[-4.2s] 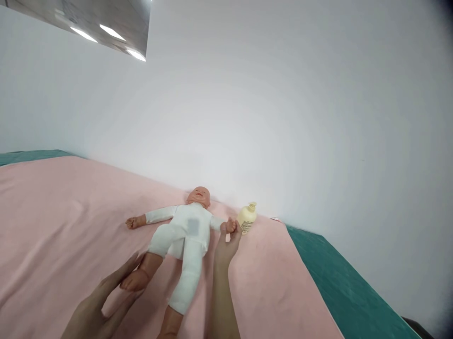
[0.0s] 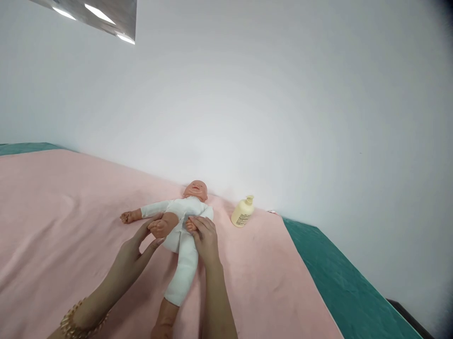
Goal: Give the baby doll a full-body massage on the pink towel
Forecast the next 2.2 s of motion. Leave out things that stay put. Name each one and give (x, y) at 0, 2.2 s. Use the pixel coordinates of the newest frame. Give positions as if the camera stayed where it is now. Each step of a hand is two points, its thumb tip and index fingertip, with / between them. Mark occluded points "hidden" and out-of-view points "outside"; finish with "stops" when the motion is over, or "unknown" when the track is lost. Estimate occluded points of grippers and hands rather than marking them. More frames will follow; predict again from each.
left hand: (160, 233)/(160, 217) (144, 273)/(143, 245)
right hand: (195, 228)/(187, 218) (213, 222)/(217, 213)

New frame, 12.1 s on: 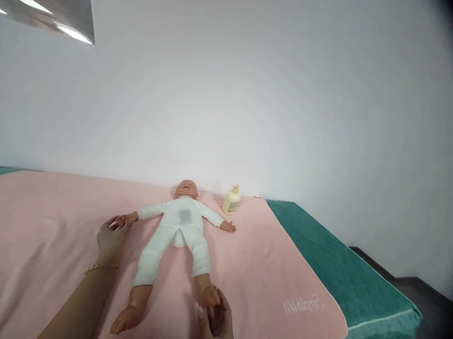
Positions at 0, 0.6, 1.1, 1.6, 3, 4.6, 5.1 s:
left hand: (133, 219)/(120, 218) (158, 205)/(158, 197) (171, 217)/(177, 213) (168, 214)/(172, 208) (136, 204)/(135, 201) (142, 208)/(143, 200) unknown
right hand: (205, 302)/(216, 289) (213, 280)/(222, 265) (197, 240)/(204, 226) (204, 247)/(212, 235) (205, 291)/(217, 274) (203, 283)/(212, 268) (201, 290)/(201, 278)

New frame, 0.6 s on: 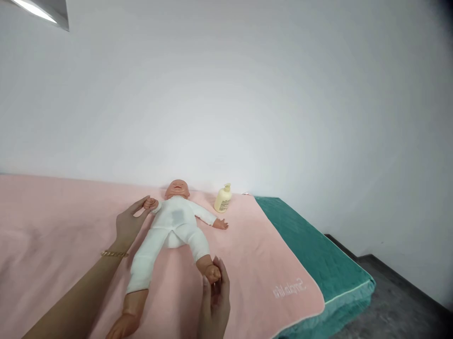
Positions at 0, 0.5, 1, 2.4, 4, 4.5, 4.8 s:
left hand: (149, 208)/(147, 200) (164, 220)/(169, 215) (161, 217)/(164, 210) (124, 208)/(122, 205) (131, 212)/(131, 203) unknown
right hand: (210, 278)/(217, 262) (192, 240)/(198, 227) (199, 247)/(207, 234) (203, 290)/(213, 271) (200, 282)/(208, 267) (198, 289)/(198, 277) (192, 295)/(189, 289)

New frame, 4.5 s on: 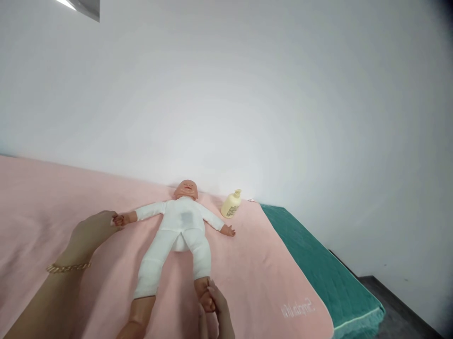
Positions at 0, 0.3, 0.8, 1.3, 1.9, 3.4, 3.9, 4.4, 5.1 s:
right hand: (208, 301)/(207, 287) (201, 307)/(197, 298) (205, 286)/(205, 274) (206, 263)/(214, 248) (202, 256)/(211, 242) (195, 308)/(204, 289) (199, 301)/(198, 290) (204, 299)/(211, 281) (203, 272)/(208, 257)

